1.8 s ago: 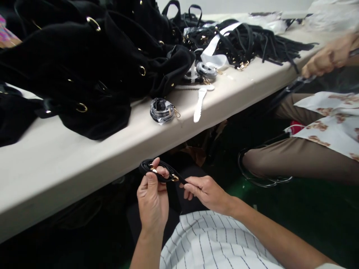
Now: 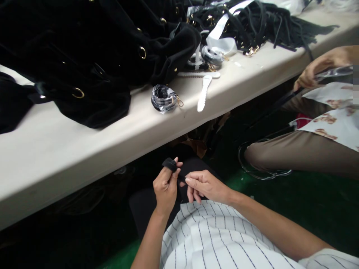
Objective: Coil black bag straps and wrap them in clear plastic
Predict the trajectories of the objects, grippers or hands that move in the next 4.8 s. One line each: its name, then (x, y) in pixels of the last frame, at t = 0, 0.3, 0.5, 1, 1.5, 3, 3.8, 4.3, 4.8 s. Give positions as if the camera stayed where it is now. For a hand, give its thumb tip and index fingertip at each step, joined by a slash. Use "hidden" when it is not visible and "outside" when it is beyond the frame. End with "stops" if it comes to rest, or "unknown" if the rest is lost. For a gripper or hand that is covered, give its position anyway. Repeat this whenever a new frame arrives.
black bag strap with gold clasps: (172, 167) (182, 168) (184, 171) (184, 171) (186, 172) (189, 194) (170, 181) (163, 175) (164, 176)
left hand: (177, 170)/(177, 159) (182, 174)/(188, 169) (185, 178)/(191, 174) (183, 178)/(187, 184) (190, 181)/(189, 180) (183, 195)/(195, 203) (160, 173)/(169, 170) (155, 166)/(160, 162) (157, 166)/(161, 162)
right hand: (185, 178)/(185, 190) (193, 163)/(186, 174) (193, 159)/(188, 168) (193, 161)/(188, 167) (196, 161)/(190, 163) (198, 168)/(190, 163) (186, 184)/(180, 179) (181, 193)/(181, 200) (177, 192)/(178, 200)

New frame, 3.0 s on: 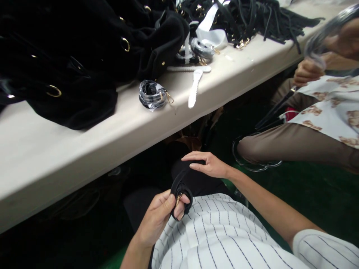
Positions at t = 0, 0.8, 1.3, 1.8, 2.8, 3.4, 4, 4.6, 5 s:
black bag strap with gold clasps: (182, 193) (162, 181) (155, 175) (157, 176) (176, 173) (180, 177) (178, 195) (189, 197) (186, 199)
left hand: (175, 194)/(188, 201) (151, 173)/(161, 170) (146, 167)/(151, 162) (148, 167)/(152, 162) (179, 183)/(185, 180) (187, 190)/(187, 190) (183, 205)/(183, 208) (188, 205)/(190, 202) (187, 211)/(189, 213)
right hand: (190, 166)/(182, 161) (179, 183)/(173, 178) (175, 192)/(174, 199) (171, 191)/(172, 199) (186, 167)/(183, 171) (190, 160)/(185, 164) (196, 158)/(195, 159) (185, 185)/(187, 193) (182, 186)/(192, 196)

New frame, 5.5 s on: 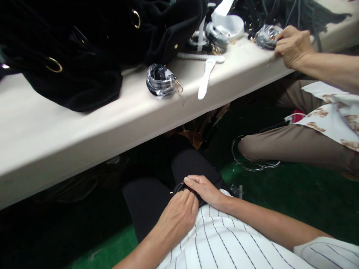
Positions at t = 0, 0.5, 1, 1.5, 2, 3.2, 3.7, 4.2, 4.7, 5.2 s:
black bag strap with gold clasps: (187, 191) (193, 196) (196, 197) (195, 196) (186, 192) (185, 189) (187, 189) (187, 188) (187, 191) (188, 193)
left hand: (190, 205)/(193, 199) (197, 209)/(197, 207) (200, 212)/(203, 205) (198, 212)/(202, 201) (190, 205)/(192, 196) (189, 202)/(191, 193) (191, 203)/(194, 193) (189, 203)/(193, 196) (190, 204)/(194, 196) (192, 207)/(196, 198)
right hand: (184, 178)/(191, 189) (178, 187)/(186, 197) (183, 180)/(187, 190) (182, 182)/(180, 183) (185, 181)/(191, 189) (191, 180)/(195, 186) (191, 180)/(185, 185) (187, 178)/(184, 180) (185, 178)/(181, 181) (188, 182)/(184, 181)

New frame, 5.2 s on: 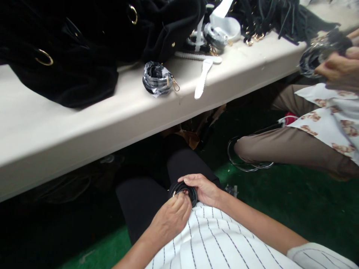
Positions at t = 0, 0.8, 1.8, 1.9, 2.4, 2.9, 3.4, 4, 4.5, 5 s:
black bag strap with gold clasps: (183, 193) (180, 191) (173, 183) (174, 182) (177, 184) (176, 187) (151, 164) (141, 164) (168, 167) (179, 176)
left hand: (186, 206)/(191, 198) (183, 202)/(186, 194) (179, 193)/(180, 189) (177, 190)/(177, 186) (176, 190)/(178, 188) (168, 185)/(174, 195) (133, 163)/(149, 160) (134, 156)/(141, 153) (168, 173)/(173, 168) (176, 179)/(183, 189)
right hand: (183, 181)/(179, 180) (180, 178)/(183, 187) (181, 175)/(178, 181) (181, 183)/(178, 182) (186, 179)/(191, 188) (188, 169)/(192, 177) (174, 165)/(168, 154) (162, 191)/(155, 182) (170, 174)/(164, 171) (178, 164)/(185, 169)

